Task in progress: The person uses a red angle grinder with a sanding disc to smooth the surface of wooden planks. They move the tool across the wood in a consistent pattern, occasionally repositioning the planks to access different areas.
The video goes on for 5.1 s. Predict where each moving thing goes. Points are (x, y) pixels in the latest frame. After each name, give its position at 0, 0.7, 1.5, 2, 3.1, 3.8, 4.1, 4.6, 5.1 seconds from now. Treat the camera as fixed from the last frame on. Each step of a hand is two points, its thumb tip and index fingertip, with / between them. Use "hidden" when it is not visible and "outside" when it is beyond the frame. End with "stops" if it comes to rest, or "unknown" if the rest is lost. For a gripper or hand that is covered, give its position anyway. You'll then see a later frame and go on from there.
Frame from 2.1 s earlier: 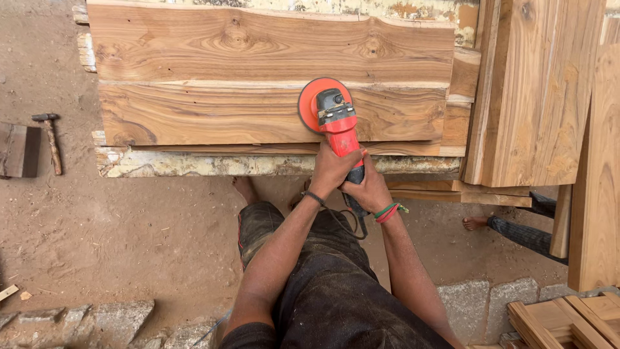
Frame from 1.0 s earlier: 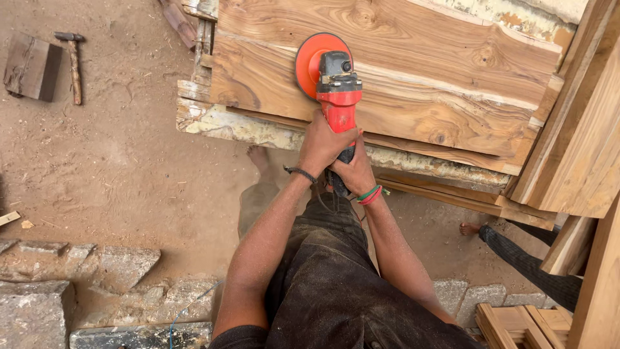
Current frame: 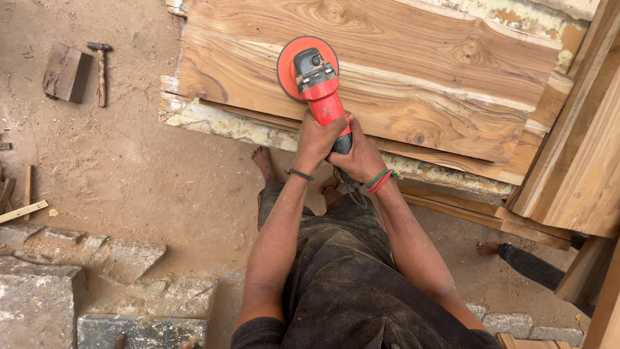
red angle grinder with sanding disc: (322, 92) (418, 122) (483, 131) (538, 134) (527, 136) (497, 136) (475, 141) (441, 97) (449, 102)
wooden plank with pale centre streak: (366, 70) (366, 70) (366, 70) (366, 70) (366, 70) (366, 70) (366, 70) (353, 60) (363, 61)
left hand: (349, 117)/(334, 113) (448, 146)/(428, 139) (519, 159)/(495, 147) (562, 169)/(537, 156) (535, 170)/(508, 149) (512, 171)/(483, 150) (490, 176)/(465, 152) (453, 134)/(432, 102) (461, 139)/(438, 112)
right hand: (329, 156)/(346, 115) (431, 185)/(446, 141) (481, 192)/(496, 156) (521, 189)/(531, 172) (499, 180)/(517, 165) (467, 183)/(483, 169) (445, 188)/(463, 175) (483, 153)/(505, 142) (504, 144)/(537, 134)

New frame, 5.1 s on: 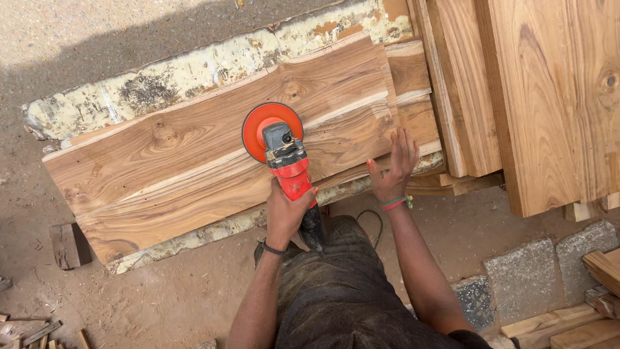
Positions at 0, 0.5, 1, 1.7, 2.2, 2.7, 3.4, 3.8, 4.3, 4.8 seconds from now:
red angle grinder with sanding disc: (289, 165) (375, 123) (368, 117) (316, 142) (235, 184) (133, 229) (233, 202) (318, 159) (400, 119) (437, 102)
left hand: (315, 188)/(289, 175) (400, 149)/(371, 142) (397, 141)/(369, 139) (348, 163)/(324, 159) (265, 201)/(247, 194) (160, 231)/(157, 227) (268, 206)/(255, 204) (356, 170)/(334, 165) (441, 140)/(421, 140) (466, 131)/(433, 125)
right hand: (369, 156)/(393, 128) (379, 186)/(390, 149) (381, 178)/(385, 143) (335, 203)/(338, 164) (256, 244)/(265, 202) (181, 268)/(179, 217) (278, 249)/(268, 198) (359, 215)/(357, 163) (426, 183)/(431, 138) (439, 171)/(446, 140)

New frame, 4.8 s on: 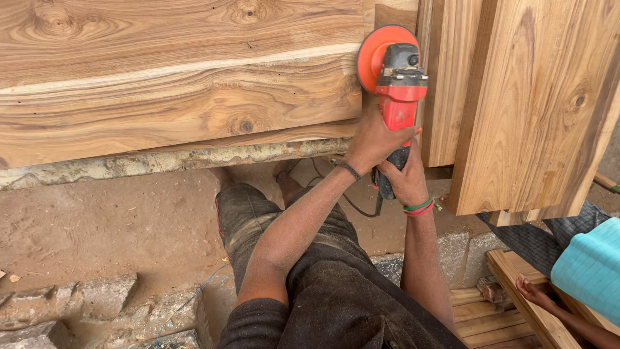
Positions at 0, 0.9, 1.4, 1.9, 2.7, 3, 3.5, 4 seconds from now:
red angle grinder with sanding disc: (401, 93) (207, 123) (184, 114) outside (168, 84) (278, 110) (288, 121) (158, 140)
wooden plank with round dark knot: (528, 102) (528, 102) (528, 102) (528, 102) (528, 102) (528, 102) (528, 102) (501, 79)
left hand: (416, 131)/(390, 117) (240, 147)/(223, 132) (207, 147)/(195, 130) (8, 148)/outside (199, 134)/(205, 105) (301, 159)/(302, 132) (306, 166)/(305, 137) (204, 165)/(184, 129)
right hand: (379, 163)/(396, 135) (228, 188)/(239, 150) (197, 183)/(211, 159) (41, 201)/(30, 141) (242, 196)/(257, 140) (294, 229)/(299, 171) (435, 197)/(434, 190) (440, 185)/(434, 178)

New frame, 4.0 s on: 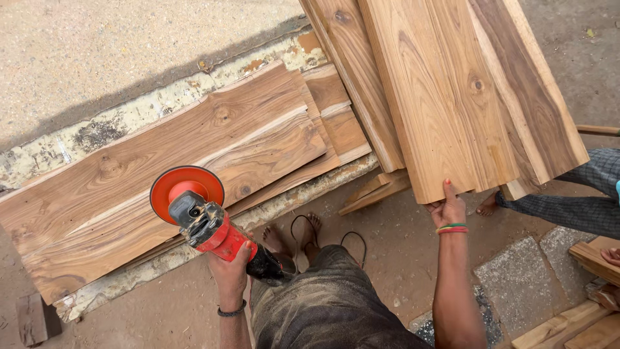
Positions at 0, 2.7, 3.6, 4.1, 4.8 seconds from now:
red angle grinder with sanding disc: (211, 234) (156, 267) (91, 307) (115, 258) (221, 203)
wooden plank with round dark knot: (436, 82) hidden (208, 152) (169, 169) (169, 169)
left hand: (248, 238)/(226, 220) (193, 259)/(169, 262) (125, 304)/(107, 303) (148, 257)/(134, 245) (255, 212)/(243, 197)

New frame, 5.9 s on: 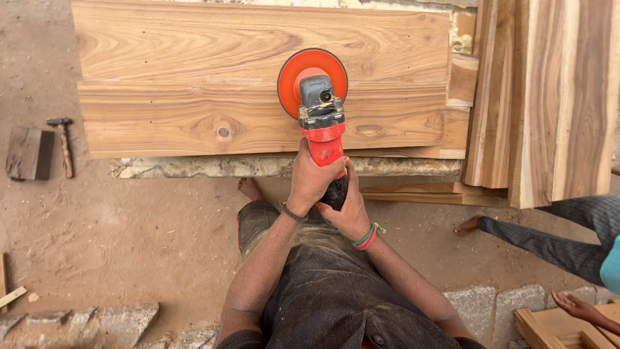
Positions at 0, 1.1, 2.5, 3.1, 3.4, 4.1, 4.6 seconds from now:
red angle grinder with sanding disc: (323, 129) (403, 108) (298, 114) (221, 112) (166, 112) (129, 98) (155, 103)
left hand: (347, 160)/(326, 139) (417, 141)/(393, 131) (320, 142)/(295, 136) (244, 136)/(225, 129) (189, 134)/(176, 132) (156, 119)/(147, 115) (185, 120)/(178, 118)
right hand: (320, 204)/(350, 159) (388, 169)/(408, 139) (295, 182)/(310, 150) (228, 182)/(246, 146) (182, 184)/(198, 144) (166, 177)/(174, 126) (188, 175)/(194, 132)

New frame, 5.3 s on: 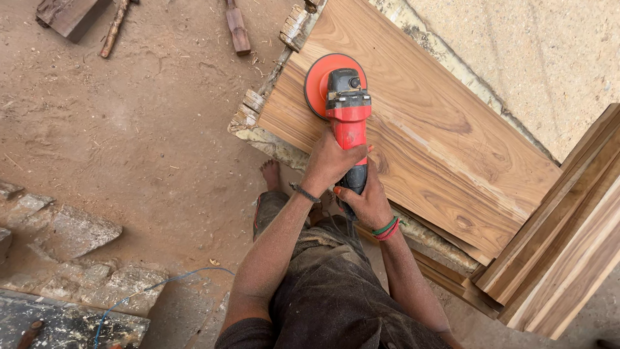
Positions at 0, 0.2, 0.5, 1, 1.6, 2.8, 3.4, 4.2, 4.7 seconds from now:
red angle grinder with sanding disc: (348, 111) (353, 116) (373, 131) (396, 154) (406, 166) (418, 161) (478, 205) (501, 220) (499, 214)
left hand: (370, 149)/(345, 130) (376, 153)/(357, 138) (391, 167)/(371, 150) (415, 189)/(398, 173) (425, 199)/(407, 184) (439, 194)/(424, 187) (490, 238)/(476, 229) (503, 249)/(482, 226) (501, 244)/(481, 222)
right hand: (337, 192)/(356, 158) (342, 195)/(365, 157) (354, 203)/(381, 169) (380, 223)/(399, 191) (391, 232)/(411, 200) (400, 228)/(420, 198) (454, 259)/(473, 236) (473, 262)/(484, 247) (469, 257)/(480, 242)

